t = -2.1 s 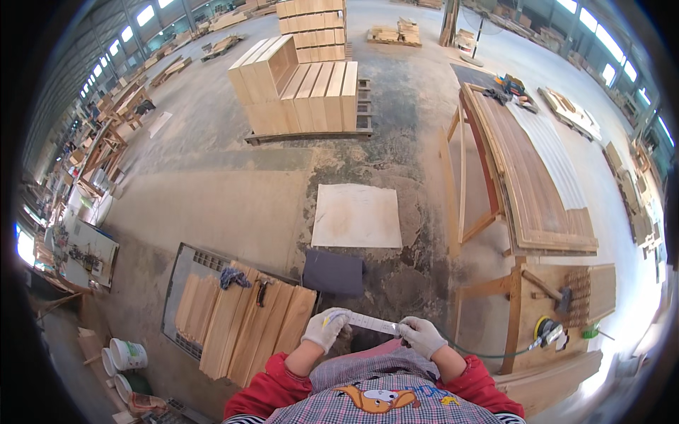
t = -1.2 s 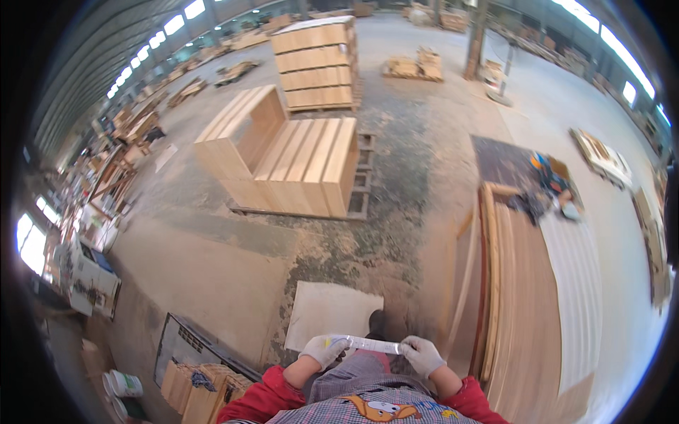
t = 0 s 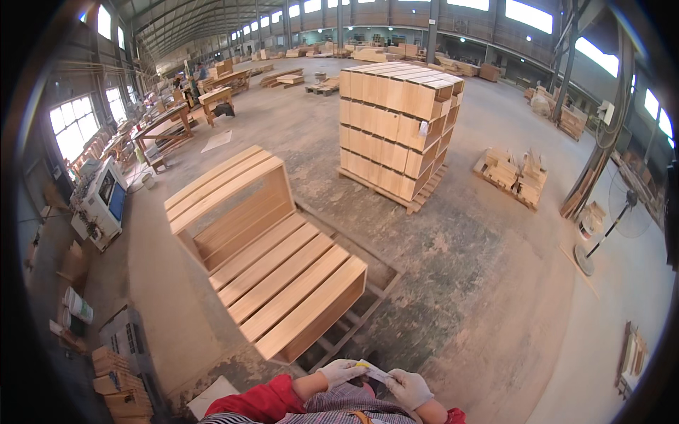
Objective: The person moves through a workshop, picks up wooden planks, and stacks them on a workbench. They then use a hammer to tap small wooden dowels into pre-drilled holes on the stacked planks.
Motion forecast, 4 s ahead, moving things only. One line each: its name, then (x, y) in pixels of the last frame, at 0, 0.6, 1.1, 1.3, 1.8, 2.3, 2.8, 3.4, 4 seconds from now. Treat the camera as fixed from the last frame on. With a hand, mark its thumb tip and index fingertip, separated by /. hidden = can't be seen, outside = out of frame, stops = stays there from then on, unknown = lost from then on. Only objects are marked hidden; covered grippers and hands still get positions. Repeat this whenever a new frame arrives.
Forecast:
white paper label strip: (376, 372) (489, 232) (449, 175) (433, 156) (387, 132) (334, 124) (294, 129) (263, 169) (264, 190)
left hand: (364, 370)/(371, 372) (484, 235)/(483, 238) (434, 186)/(434, 187) (416, 167)/(416, 167) (377, 141)/(376, 141) (336, 142)/(335, 142) (295, 138)/(293, 140) (257, 148)/(250, 150) (255, 148)/(251, 149)
right hand: (388, 381)/(388, 378) (491, 253)/(489, 257) (457, 189)/(455, 192) (444, 169)/(444, 173) (397, 143)/(396, 146) (338, 131)/(332, 136) (301, 138)/(301, 142) (270, 172)/(271, 176) (273, 194)/(273, 196)

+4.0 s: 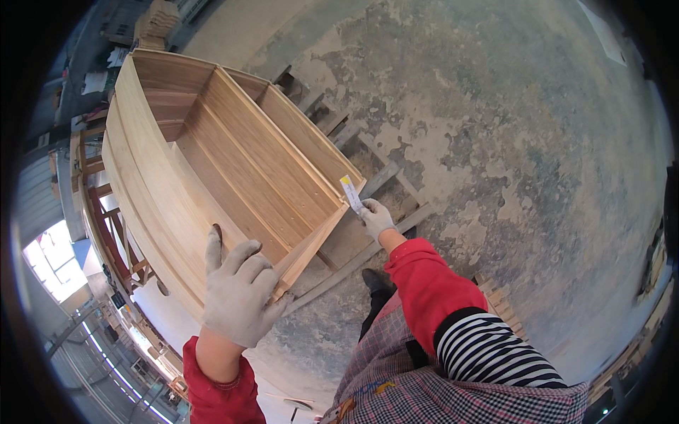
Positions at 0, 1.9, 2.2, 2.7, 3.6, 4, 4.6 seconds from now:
white paper label strip: (352, 195) (348, 231) (348, 231) (348, 231) hidden hidden hidden
left hand: (284, 295)/(275, 278) (315, 423)/(312, 419) (320, 421)/(316, 417) (318, 422)/(314, 417) (288, 416)/(285, 412) (269, 414)/(268, 411) (185, 371)/(183, 368)
right hand: (360, 210)/(356, 207) (274, 233)/(284, 199) (279, 226)/(287, 203) (303, 246)/(316, 204) (317, 325)/(322, 313) (230, 373)/(230, 365) (224, 346)/(228, 338)

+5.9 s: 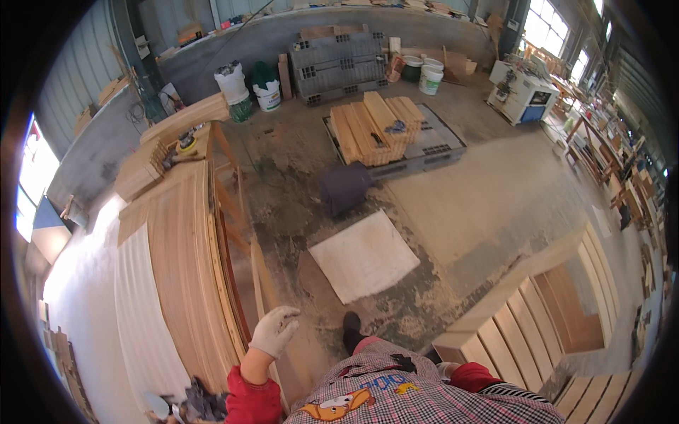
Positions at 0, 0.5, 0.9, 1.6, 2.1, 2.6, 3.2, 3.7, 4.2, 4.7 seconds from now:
crumpled blue rag: (396, 127) (396, 127) (396, 127) (396, 127) (396, 127) (396, 127) (393, 131) (350, 136) (345, 139) (345, 139)
claw hammer with black and red handle: (378, 140) (378, 140) (378, 140) (378, 140) (378, 140) (378, 140) (378, 140) (378, 140) (370, 140) (352, 136)
left hand: (294, 325)/(294, 316) (224, 235)/(226, 234) (250, 121)/(251, 121) (281, 91)/(283, 93) (309, 72)/(310, 74) (321, 84)/(322, 88) (323, 103)/(324, 106) (327, 106)/(327, 109) (320, 109)/(320, 112) (322, 108)/(323, 111)
right hand: (430, 369)/(432, 368) (350, 221)/(351, 224) (343, 208)/(347, 214) (335, 117)/(336, 122) (337, 118)/(338, 124) (347, 127)/(347, 132) (390, 135)/(399, 138) (349, 136)/(358, 140) (371, 143)/(374, 143) (354, 137)/(361, 139)

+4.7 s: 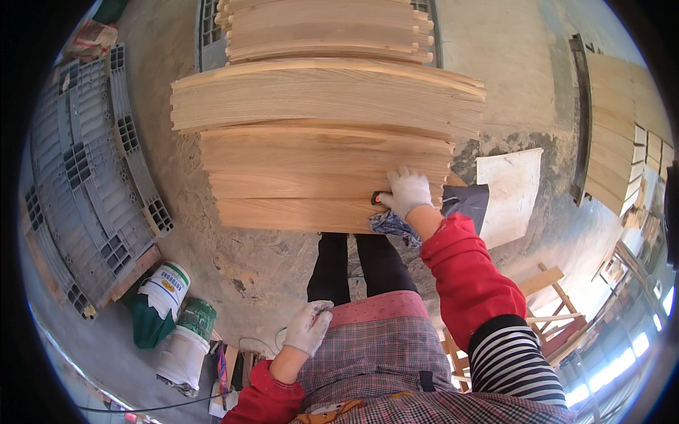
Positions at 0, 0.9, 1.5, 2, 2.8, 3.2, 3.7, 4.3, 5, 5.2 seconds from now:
claw hammer with black and red handle: (384, 198) (399, 201) stops
single wooden plank: (321, 178) (340, 168) (312, 94) (322, 96) (315, 98) (325, 122) (369, 209) (367, 211) (372, 203) (375, 209)
stack of wooden planks: (327, 96) (327, 96) (327, 96) (320, 90) (314, 90) (325, 116) (365, 192) (365, 194) (370, 191) (373, 195)
left hand: (327, 315)/(329, 306) (326, 310)/(327, 301) (299, 278)/(299, 268) (157, 108)/(169, 110) (167, 110)/(184, 107) (187, 143)/(204, 140) (226, 191)/(243, 197) (206, 112)/(201, 111) (201, 202)/(201, 199) (209, 196)/(222, 195)
right hand: (387, 195)/(394, 174) (408, 204)/(394, 156) (429, 124)/(438, 81) (499, 112)/(480, 115) (490, 117)/(474, 114) (506, 124)/(491, 120) (513, 179)/(503, 176) (459, 103)/(462, 107) (527, 165)/(528, 164) (535, 163)/(526, 167)

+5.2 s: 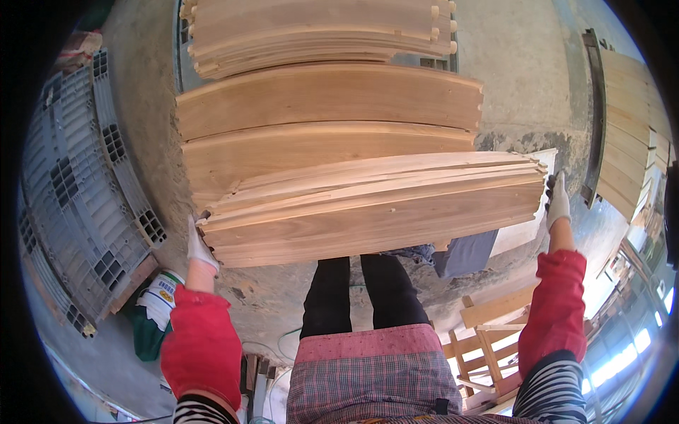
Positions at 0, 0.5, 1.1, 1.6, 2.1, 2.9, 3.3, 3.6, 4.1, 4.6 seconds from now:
single wooden plank: (380, 223) (384, 230) (389, 256) (367, 358) (326, 400) (330, 421) (343, 422) (344, 400) outside outside
stack of wooden planks: (378, 207) (381, 210) (384, 233) (359, 343) (318, 391) (327, 416) (340, 419) (340, 396) outside outside
left hand: (193, 217)/(208, 213) (194, 217)/(212, 219) (217, 252)/(233, 252) (228, 393)/(238, 384) outside outside outside outside stops
right hand: (559, 173)/(548, 176) (547, 180)/(534, 177) (555, 199)/(544, 192) (529, 220)/(517, 207) (269, 364)/(273, 330) (324, 414)/(322, 398) (318, 423)/(317, 410) outside/(308, 416) outside outside

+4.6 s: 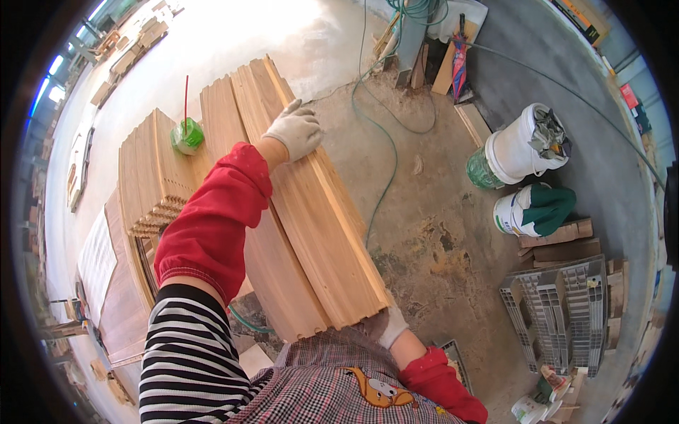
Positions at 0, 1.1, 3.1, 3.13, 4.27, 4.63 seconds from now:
single wooden plank: (308, 207) (281, 171) stops
stack of wooden planks: (312, 204) (289, 172) stops
orange air blow gun: hidden hidden outside (351, 2) (267, 25) (269, 44)
left hand: (319, 135)/(316, 135) (434, 241)/(428, 233) (296, 139)/(300, 151) (293, 141)/(298, 154) (316, 109)/(303, 112) (298, 113)/(286, 113)
right hand: (381, 293)/(361, 290) (496, 221)/(488, 225) outside (359, 2)/(351, 4) (275, 25)/(272, 28) (273, 39)/(270, 41)

